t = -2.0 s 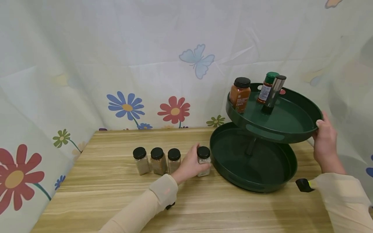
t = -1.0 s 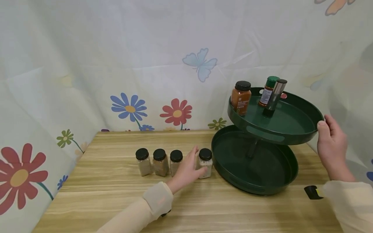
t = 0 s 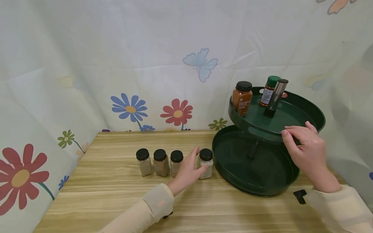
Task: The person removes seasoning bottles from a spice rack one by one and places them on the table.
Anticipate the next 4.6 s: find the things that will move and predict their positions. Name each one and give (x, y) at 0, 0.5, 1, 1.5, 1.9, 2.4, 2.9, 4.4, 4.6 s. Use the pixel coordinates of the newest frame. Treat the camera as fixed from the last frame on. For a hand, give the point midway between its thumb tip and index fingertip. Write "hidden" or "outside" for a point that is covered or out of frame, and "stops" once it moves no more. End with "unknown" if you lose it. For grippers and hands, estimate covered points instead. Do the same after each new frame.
orange spice jar with black lid: (242, 99) (242, 99) (242, 99) (242, 99) (242, 99) (242, 99) (242, 99) (242, 99) (263, 108)
left hand: (205, 153) (206, 153) (206, 153) (206, 152) (207, 150) (219, 136) (233, 125) (255, 109) (259, 111)
right hand: (283, 131) (298, 131) (303, 129) (313, 121) (321, 118) stops

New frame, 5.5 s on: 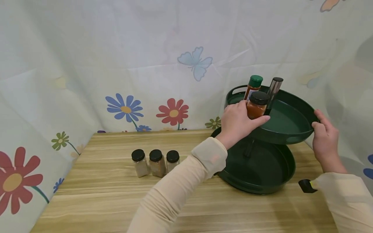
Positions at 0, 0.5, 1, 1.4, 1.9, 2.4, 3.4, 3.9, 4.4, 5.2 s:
orange spice jar with black lid: (256, 107) (257, 107) (260, 104) (261, 102) (256, 109) (247, 122) (229, 159) (222, 169) (215, 173) (207, 176)
left hand: (259, 114) (260, 112) (265, 106) (268, 103) (265, 110) (254, 125) (235, 159) (228, 169) (220, 175) (213, 177)

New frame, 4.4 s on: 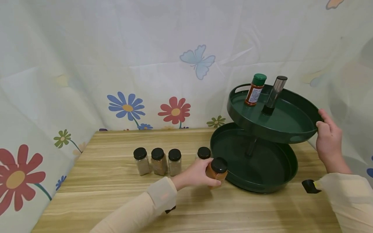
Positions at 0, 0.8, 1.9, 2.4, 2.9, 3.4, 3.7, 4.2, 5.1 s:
orange spice jar with black lid: (217, 172) (209, 176) (207, 177) (206, 178) (205, 178) stops
left hand: (222, 174) (215, 177) (212, 178) (213, 178) (212, 178) (212, 177) (209, 175) (203, 175) (194, 174)

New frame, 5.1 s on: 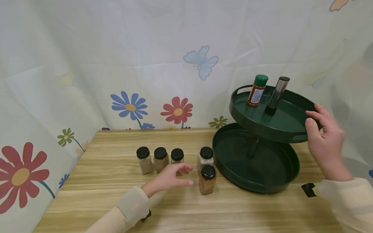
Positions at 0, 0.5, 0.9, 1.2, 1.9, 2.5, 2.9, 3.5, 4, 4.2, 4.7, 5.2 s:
right hand: (309, 115) (285, 129) (291, 129) (302, 132) (315, 124) (318, 121) (294, 126) (293, 130) (303, 129) (306, 127) (312, 125) (317, 123)

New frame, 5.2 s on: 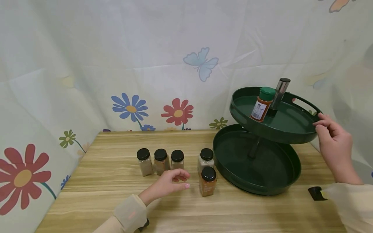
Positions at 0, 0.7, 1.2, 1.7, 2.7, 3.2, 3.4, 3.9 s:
left hand: (192, 179) (192, 179) (192, 179) (194, 178) (196, 174) (202, 162) (204, 159) (207, 154)
right hand: (316, 125) (321, 118) (328, 116) (320, 119) unknown

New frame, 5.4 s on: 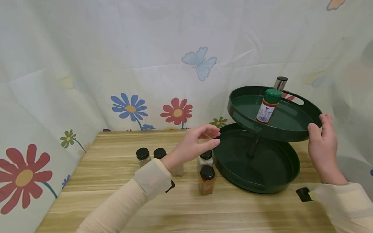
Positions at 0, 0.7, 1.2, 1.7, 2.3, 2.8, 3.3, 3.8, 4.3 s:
left hand: (221, 136) (233, 127) (242, 120) (249, 112) (256, 109) (258, 108) (262, 106) (264, 105) (266, 109)

